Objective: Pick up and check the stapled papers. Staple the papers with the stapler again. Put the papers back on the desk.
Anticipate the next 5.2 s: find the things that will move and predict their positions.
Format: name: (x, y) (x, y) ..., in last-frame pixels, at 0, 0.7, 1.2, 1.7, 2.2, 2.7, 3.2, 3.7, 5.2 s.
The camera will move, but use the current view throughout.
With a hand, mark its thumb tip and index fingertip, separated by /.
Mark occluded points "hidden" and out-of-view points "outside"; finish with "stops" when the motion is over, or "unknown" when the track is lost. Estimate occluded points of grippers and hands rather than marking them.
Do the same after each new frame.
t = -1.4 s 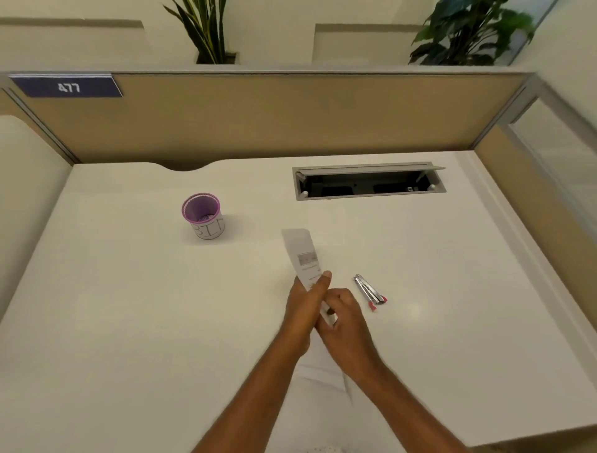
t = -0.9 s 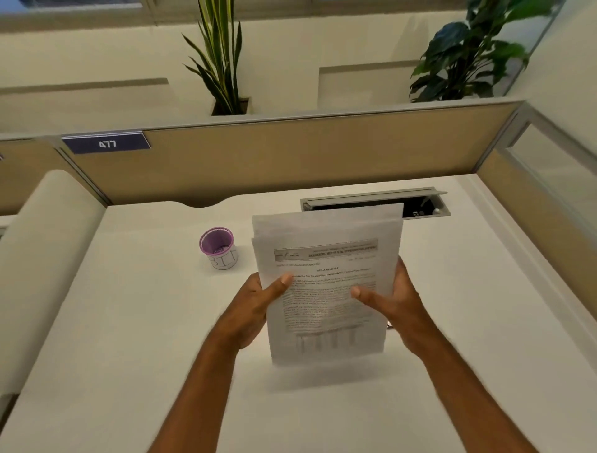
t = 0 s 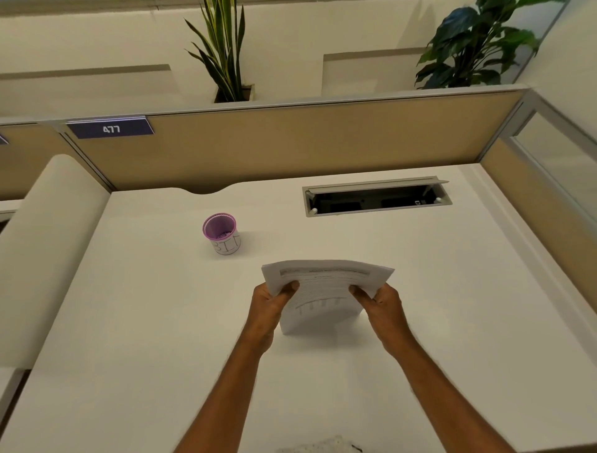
printed white papers: (324, 294) (319, 289) (322, 294) (329, 279) (321, 259) (319, 266) (327, 253) (321, 244) (305, 271)
small silver and pink stapler: hidden (375, 300) (378, 301) (418, 229) (352, 196) (351, 206) (412, 203) (381, 308) (387, 310)
left hand: (297, 280)/(301, 269) (283, 256)/(294, 257) (293, 253)/(302, 261) (303, 233)/(312, 244) (315, 214)/(317, 224) (325, 218)/(321, 226) (290, 201)/(300, 214) (274, 202)/(287, 209) (273, 283)/(270, 288)
right hand: (352, 286)/(355, 274) (370, 311)/(376, 291) (380, 317)/(390, 307) (398, 220)/(413, 219) (342, 213)/(346, 180) (336, 214)/(344, 199) (397, 203)/(409, 192) (380, 320)/(386, 309) (339, 283)/(342, 261)

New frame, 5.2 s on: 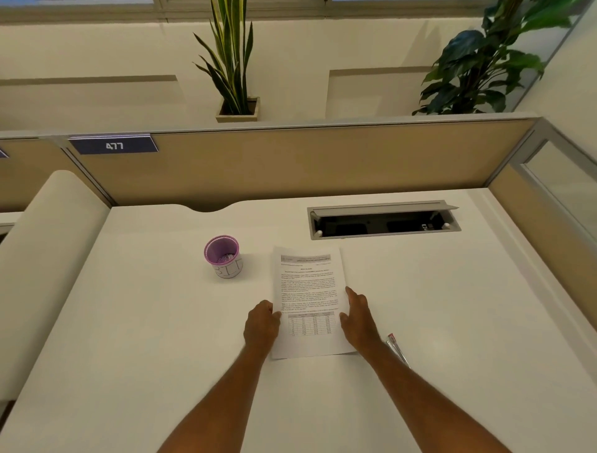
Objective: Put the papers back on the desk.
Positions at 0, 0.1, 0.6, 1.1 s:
left hand: (276, 313)/(273, 318) (277, 314)/(271, 316) (278, 314)/(270, 304) (294, 308)/(281, 281)

